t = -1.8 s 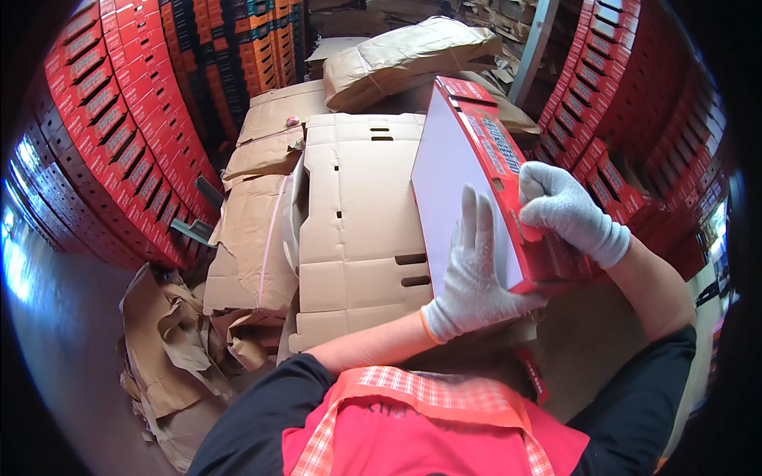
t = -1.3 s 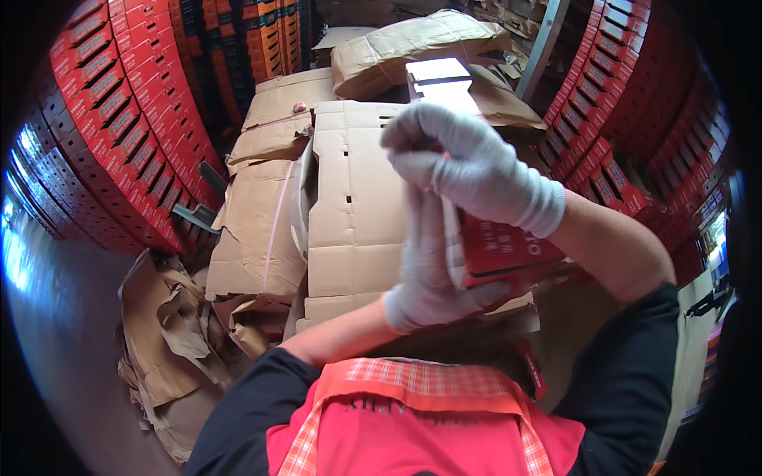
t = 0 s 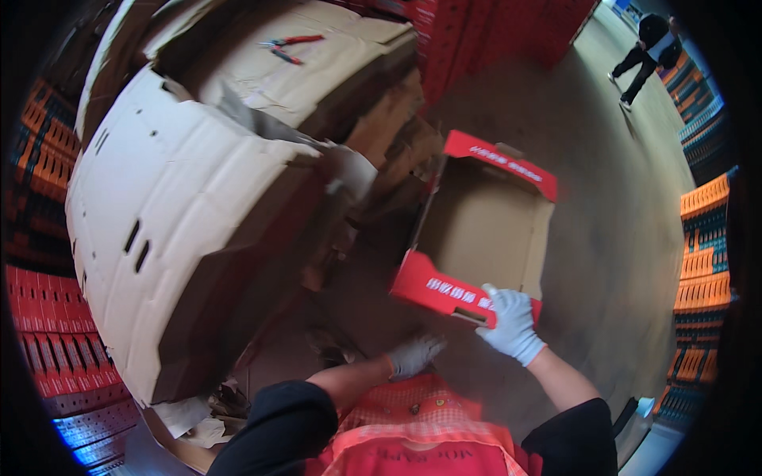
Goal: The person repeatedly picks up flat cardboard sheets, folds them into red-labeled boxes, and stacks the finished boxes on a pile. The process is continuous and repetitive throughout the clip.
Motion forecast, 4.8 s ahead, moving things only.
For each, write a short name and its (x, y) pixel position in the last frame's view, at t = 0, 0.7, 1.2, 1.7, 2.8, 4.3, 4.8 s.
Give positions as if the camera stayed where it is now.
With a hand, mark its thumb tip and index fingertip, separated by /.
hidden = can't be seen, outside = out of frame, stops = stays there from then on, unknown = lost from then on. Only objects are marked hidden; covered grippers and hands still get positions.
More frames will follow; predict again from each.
red cardboard tomato box: (479, 232) (469, 238) (139, 372) stops
red cardboard tomato box: (161, 202) (161, 202) (161, 202) (154, 188) (126, 215) (88, 143) (53, 252)
left hand: (429, 358)/(444, 341) (450, 371)/(456, 360) (112, 331)/(74, 339) (97, 290)/(106, 279) (97, 308)/(89, 296) (125, 302)/(129, 293) unknown
right hand: (479, 330)/(487, 286) (457, 316)/(452, 285) (198, 151)/(199, 132) (207, 109)/(227, 82) (154, 183)/(134, 169) unknown

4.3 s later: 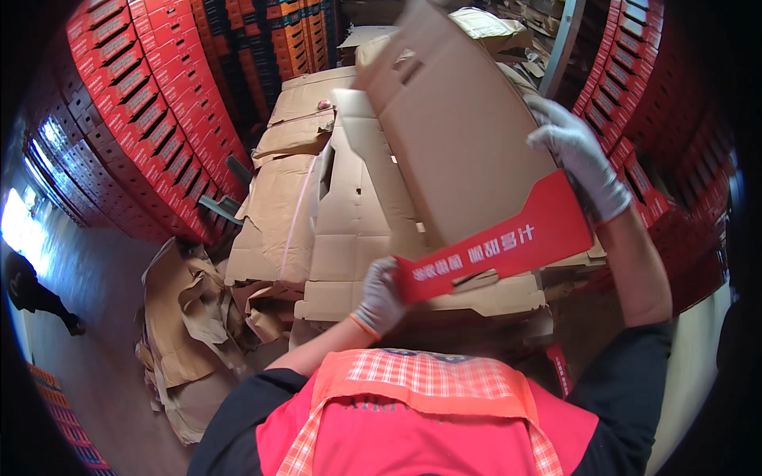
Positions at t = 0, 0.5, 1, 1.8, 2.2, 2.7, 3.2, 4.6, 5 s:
red cardboard tomato box: (470, 161) (404, 182) (413, 196) (420, 194) (413, 179) (472, 148) (453, 141) (427, 202) (427, 225)
left hand: (394, 261)/(403, 261) (481, 292)/(463, 206) (512, 215)/(468, 150) (436, 155)/(432, 102) (366, 290)/(357, 187) (544, 230)/(512, 117) (538, 243)/(493, 165) (371, 212)/(346, 203) (357, 317)/(358, 292)
right hand: (540, 140)/(517, 114) (424, 120)/(451, 119) (529, 134)/(532, 130) (458, 157)/(447, 104) (497, 202)/(492, 200) (529, 133)/(525, 101) (440, 160)/(436, 146) (486, 271)/(477, 219) (501, 299)/(495, 284)

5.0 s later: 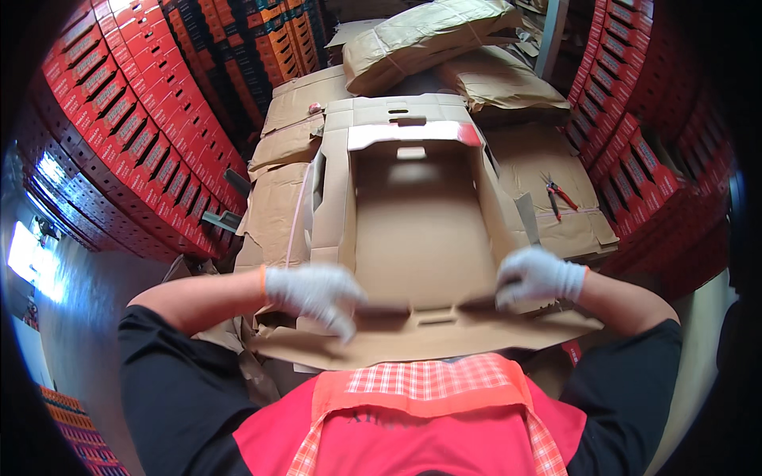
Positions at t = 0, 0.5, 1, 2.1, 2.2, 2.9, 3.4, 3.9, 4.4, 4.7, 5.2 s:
red cardboard tomato box: (423, 232) (419, 211) (463, 160) (385, 193) (388, 193) (412, 192) (493, 163) (489, 171) (401, 195) (381, 212) (542, 323)
left hand: (353, 337)/(355, 308) (342, 246)/(335, 218) (398, 270)/(408, 261) (491, 224)/(456, 149) (492, 215)/(455, 134) (348, 308)/(372, 194) (564, 273)/(534, 154) (550, 306)/(511, 193) (354, 295)/(316, 233) (311, 289)/(300, 263) (405, 379)/(416, 357)
right hand: (505, 306)/(499, 289) (494, 246)/(499, 212) (529, 149)/(504, 105) (446, 137)/(456, 129) (443, 132)/(451, 124) (483, 215)/(474, 218) (547, 168)/(546, 134) (461, 189)/(459, 169) (435, 157)/(421, 143) (394, 292)/(384, 240) (492, 420)/(533, 386)

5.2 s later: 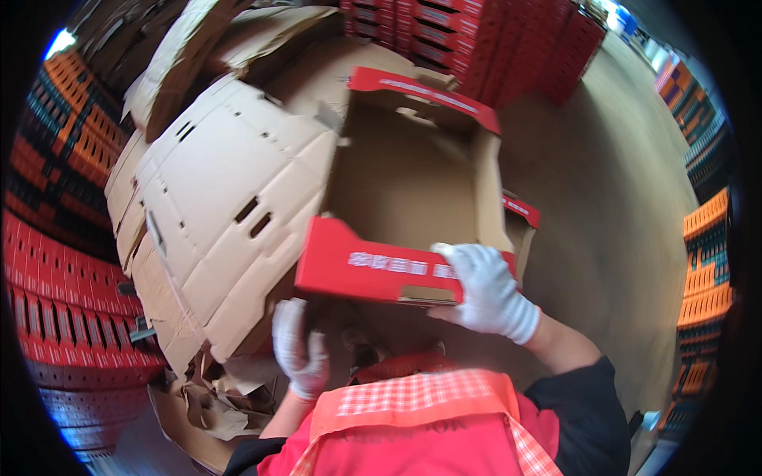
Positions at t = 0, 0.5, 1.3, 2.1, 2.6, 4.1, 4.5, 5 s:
red cardboard tomato box: (414, 190) (506, 232) (498, 230) (442, 211) stops
red cardboard tomato box: (232, 184) (232, 184) (232, 184) (224, 190) (227, 190) (186, 200) (214, 223) (219, 194)
left hand: (325, 334)/(310, 309) (474, 316)/(480, 301) (465, 355)/(481, 332) (187, 258)/(177, 270) (181, 271)/(186, 267) (192, 264)/(177, 284) (243, 332)/(247, 332) (195, 277)/(188, 263)
right hand: (433, 310)/(437, 250) (496, 304)/(506, 271) (495, 294)/(496, 268) (328, 147)/(351, 129) (301, 143)/(313, 114) (272, 156)/(264, 145) (345, 221)/(340, 220) (291, 131)/(289, 128)

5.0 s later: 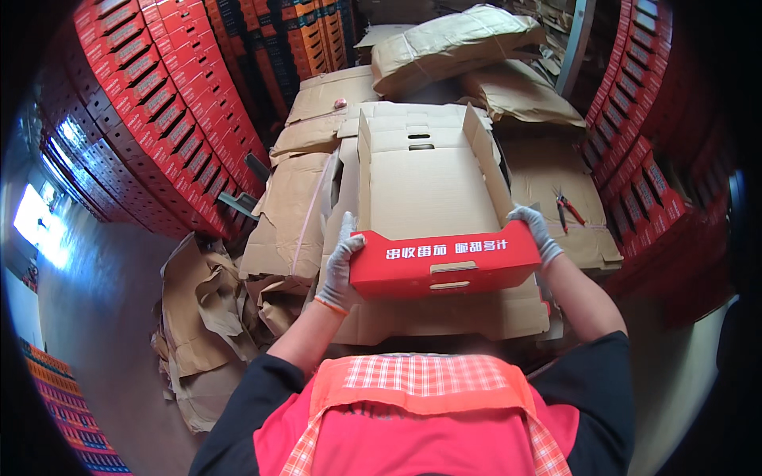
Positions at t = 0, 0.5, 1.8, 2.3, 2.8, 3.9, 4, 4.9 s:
red cardboard tomato box: (431, 208) (390, 205) (372, 200) (402, 188) (465, 149) (415, 170) (375, 149) (437, 214)
left hand: (356, 241)/(351, 220) (436, 316)/(444, 312) (410, 116)/(404, 81) (355, 324)/(333, 211) (532, 251)/(496, 139) (467, 297)/(433, 219) (445, 328)/(452, 272) (383, 219)/(372, 214)
right hand: (509, 212)/(504, 203) (433, 180)/(411, 140) (426, 181)/(409, 131) (486, 203)/(480, 205) (545, 133)/(537, 107) (380, 123)/(387, 122) (402, 159)/(411, 147) (499, 229)/(508, 206)

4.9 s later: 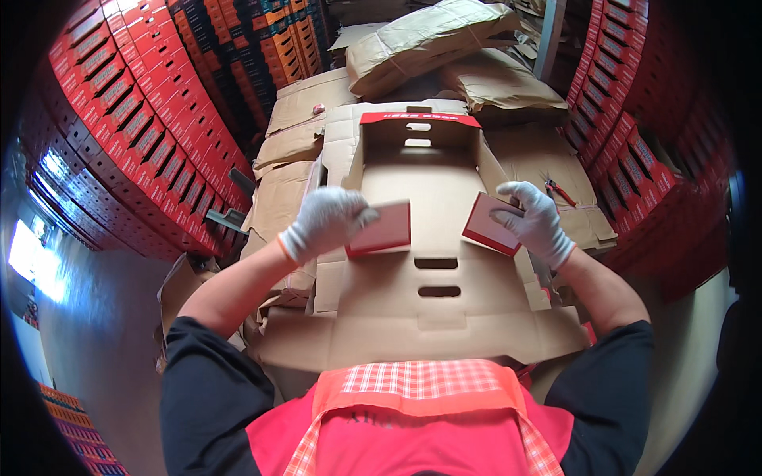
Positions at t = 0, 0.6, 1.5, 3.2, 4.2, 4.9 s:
red cardboard tomato box: (426, 214) (418, 226) (393, 194) (417, 193) (460, 156) (367, 203)
left hand: (372, 224)/(361, 220) (324, 276)/(330, 259) (448, 326)/(455, 306) (393, 297)/(405, 193) (531, 286)/(484, 191) (319, 297)/(297, 269)
right hand: (490, 223)/(497, 198) (496, 279)/(488, 244) (429, 156)/(413, 118) (474, 234)/(468, 230) (426, 186)/(424, 170) (381, 288)/(373, 240)

